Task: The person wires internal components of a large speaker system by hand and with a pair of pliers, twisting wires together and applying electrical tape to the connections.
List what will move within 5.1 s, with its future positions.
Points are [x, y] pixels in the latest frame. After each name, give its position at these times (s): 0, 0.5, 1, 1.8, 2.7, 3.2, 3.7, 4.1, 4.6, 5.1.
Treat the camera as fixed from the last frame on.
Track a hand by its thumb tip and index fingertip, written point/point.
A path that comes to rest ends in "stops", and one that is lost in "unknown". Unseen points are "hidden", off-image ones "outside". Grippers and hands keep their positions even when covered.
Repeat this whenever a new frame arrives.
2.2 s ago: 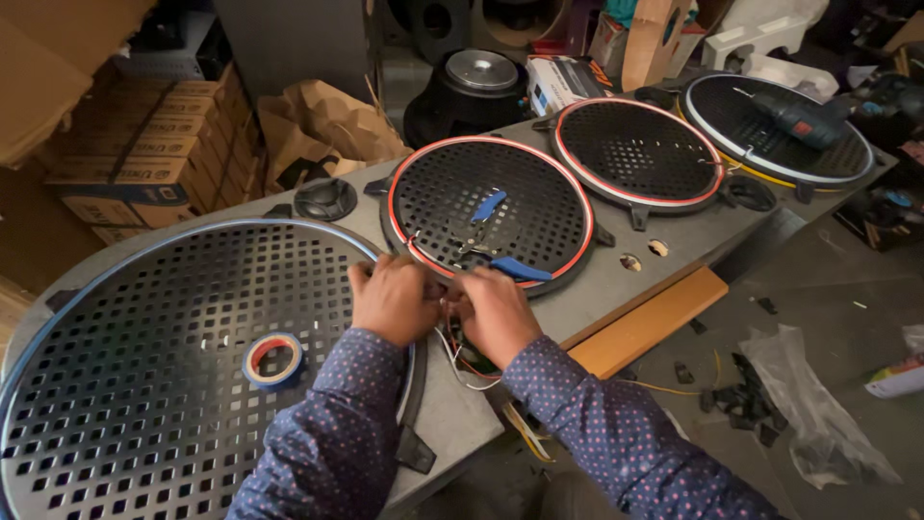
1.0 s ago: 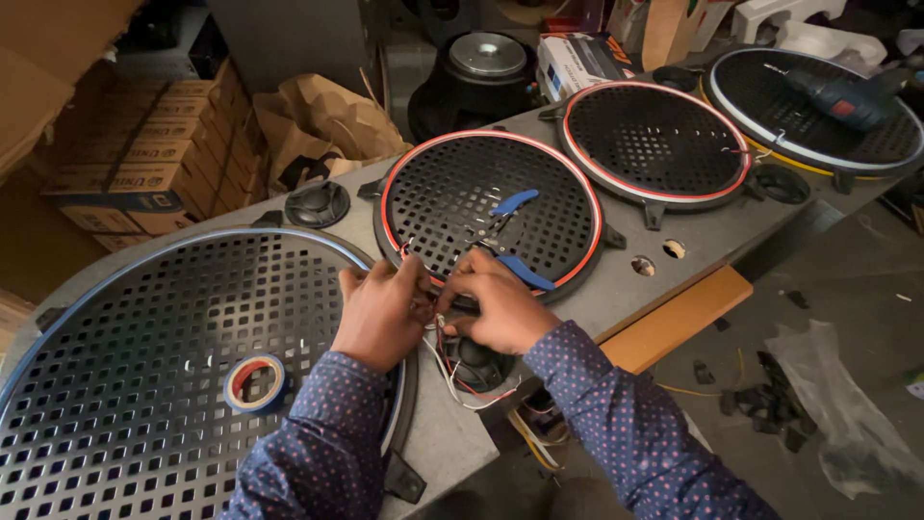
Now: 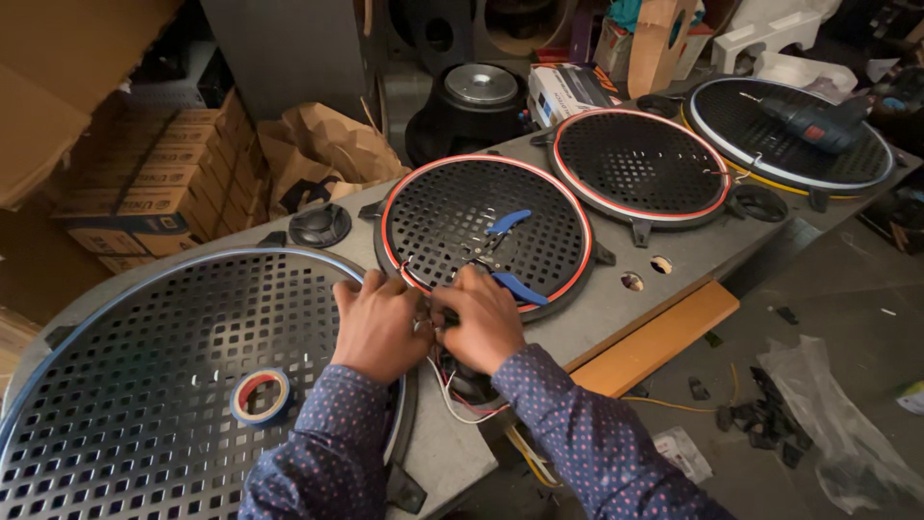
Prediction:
blue-handled pliers: [500, 254] [500, 254] [500, 254] [494, 260] [526, 254] [521, 256] [503, 320] [501, 331] [479, 328] [514, 339]
bunch of red and white wires: [445, 376] [442, 365] [449, 317] [440, 385] [435, 375] [439, 369] [443, 318] [444, 304] [437, 315] [445, 339]
left hand: [428, 325]/[417, 307] [427, 337]/[425, 315] [420, 291]/[415, 287] [411, 371]/[416, 384] [405, 335]/[399, 332] [422, 375]/[444, 370] [432, 319]/[445, 323] [431, 328]/[446, 331] [441, 350]/[449, 349] [449, 339]/[450, 339]
right hand: [447, 332]/[444, 317] [452, 291]/[451, 281] [485, 261]/[502, 231] [472, 222]/[471, 223] [501, 214]/[491, 215] [493, 207]/[489, 205] [465, 287]/[476, 277] [478, 293]/[471, 269] [485, 313]/[456, 282] [477, 303]/[482, 311]

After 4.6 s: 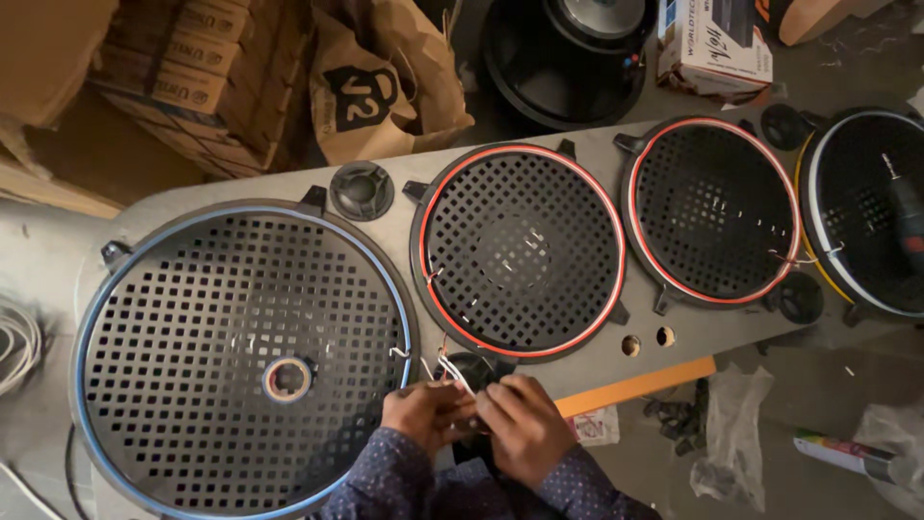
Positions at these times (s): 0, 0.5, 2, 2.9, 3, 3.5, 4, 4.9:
blue-handled pliers: [488, 390] [513, 392] [479, 423] [478, 424] [478, 425] [478, 420] [490, 387] [474, 399]
right hand: [495, 425]/[482, 393] [493, 393]/[495, 391] [484, 433]/[481, 412] [470, 457]/[472, 435] [481, 444]/[483, 409] [477, 435]/[477, 408] [469, 391]/[474, 387] [464, 399]/[468, 392]

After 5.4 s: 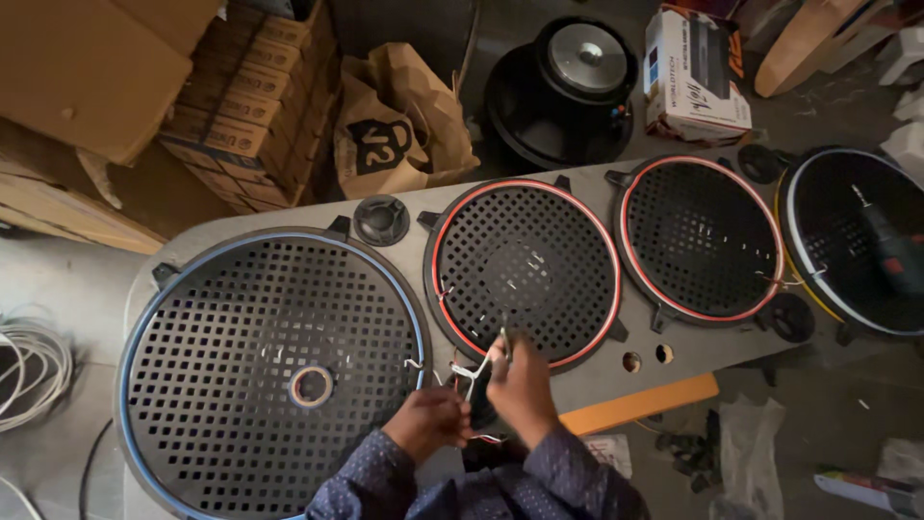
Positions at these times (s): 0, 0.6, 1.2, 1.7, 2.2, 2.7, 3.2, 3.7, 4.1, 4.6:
blue-handled pliers: [505, 350] [522, 355] [509, 355] [513, 350] [488, 398] [490, 395] [490, 403] [500, 393] [491, 401] [487, 399]
left hand: [465, 405]/[466, 408] [467, 369]/[464, 363] [456, 352]/[454, 362] [470, 374]/[461, 339] [454, 394]/[458, 339] [464, 383]/[468, 364] [481, 399]/[464, 383] [467, 378]/[464, 375] [458, 386]/[456, 378] [461, 384]/[463, 377]
right hand: [500, 351]/[499, 349] [504, 359]/[506, 360] [488, 370]/[494, 351] [497, 360]/[498, 360] [491, 414]/[481, 387] [486, 411]/[484, 392] [491, 421]/[484, 399] [495, 420]/[492, 404] [494, 425]/[483, 395] [496, 424]/[486, 384]

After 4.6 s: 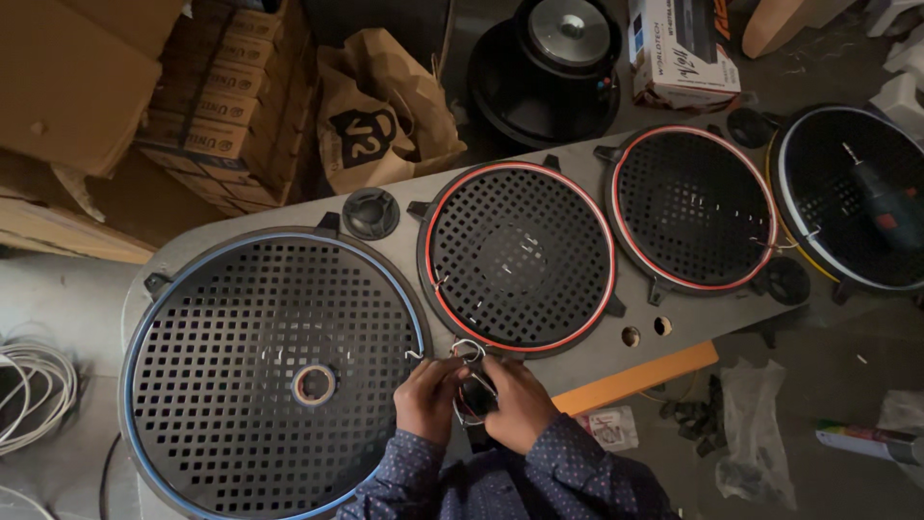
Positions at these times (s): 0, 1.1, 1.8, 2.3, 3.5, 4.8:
blue-handled pliers: [484, 384] [493, 375] [536, 331] stops
left hand: [458, 371]/[459, 363] [483, 367]/[455, 370] [458, 377]/[461, 362] [451, 391]/[457, 375] [458, 370]/[454, 364] [452, 365]/[454, 362]
right hand: [495, 407]/[483, 369] [487, 377]/[478, 355] [467, 437]/[472, 418] [475, 375]/[471, 369] [472, 361]/[478, 352] [488, 373]/[477, 360]

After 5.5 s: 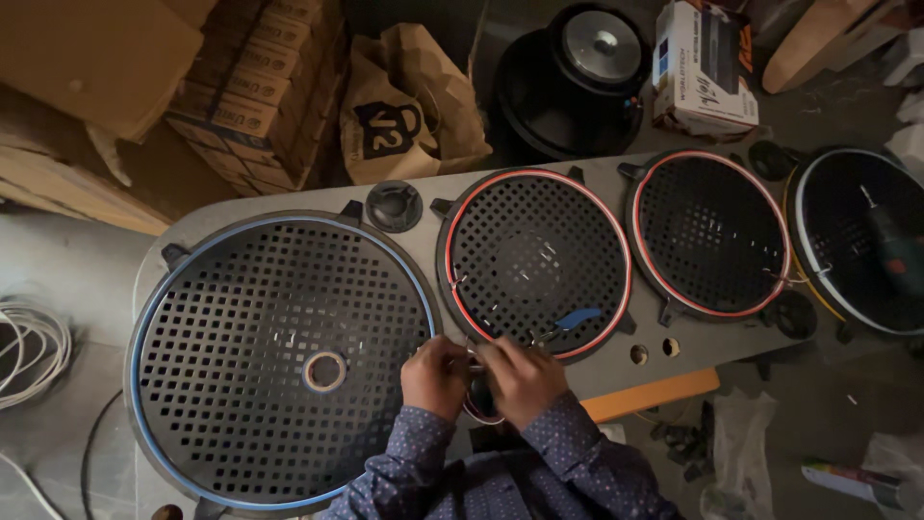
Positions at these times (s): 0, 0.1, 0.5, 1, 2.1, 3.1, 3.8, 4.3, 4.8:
bunch of red and white wires: [474, 376] [478, 374] [479, 377] [483, 382] [484, 386] [481, 382] [479, 379] [473, 366] [485, 357]
left hand: [463, 355]/[461, 354] [463, 356]/[462, 354] [466, 360]/[465, 355] [469, 357]/[469, 356] [473, 362]/[471, 358] [472, 360]/[469, 356] [470, 357]/[466, 351] [465, 343]/[455, 330] [484, 391]/[483, 365]
right hand: [493, 369]/[485, 351] [503, 369]/[490, 351] [489, 368]/[488, 353] [490, 351]/[489, 364] [493, 369]/[493, 365] [492, 359]/[492, 350] [481, 359]/[484, 364] [503, 397]/[518, 394] [505, 365]/[503, 359]

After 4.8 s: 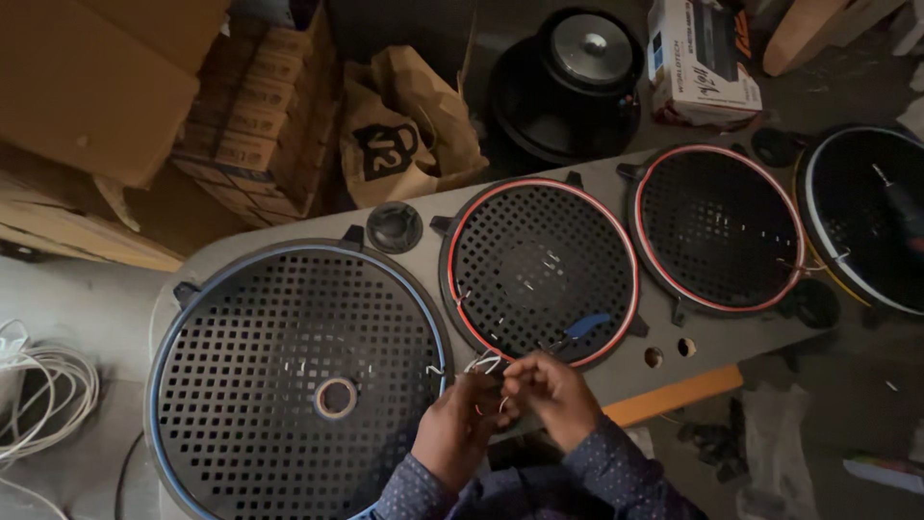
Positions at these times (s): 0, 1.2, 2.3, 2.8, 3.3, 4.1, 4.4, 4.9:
left hand: [492, 411]/[489, 384] [471, 377]/[476, 375] [485, 395]/[486, 361] [473, 387]/[485, 360] stops
right hand: [512, 382]/[510, 376] [489, 374]/[495, 363] [499, 380]/[504, 380] [513, 381]/[505, 367] [497, 376]/[508, 359] [500, 384]/[503, 365] [507, 384]/[502, 373] [496, 376]/[504, 357]

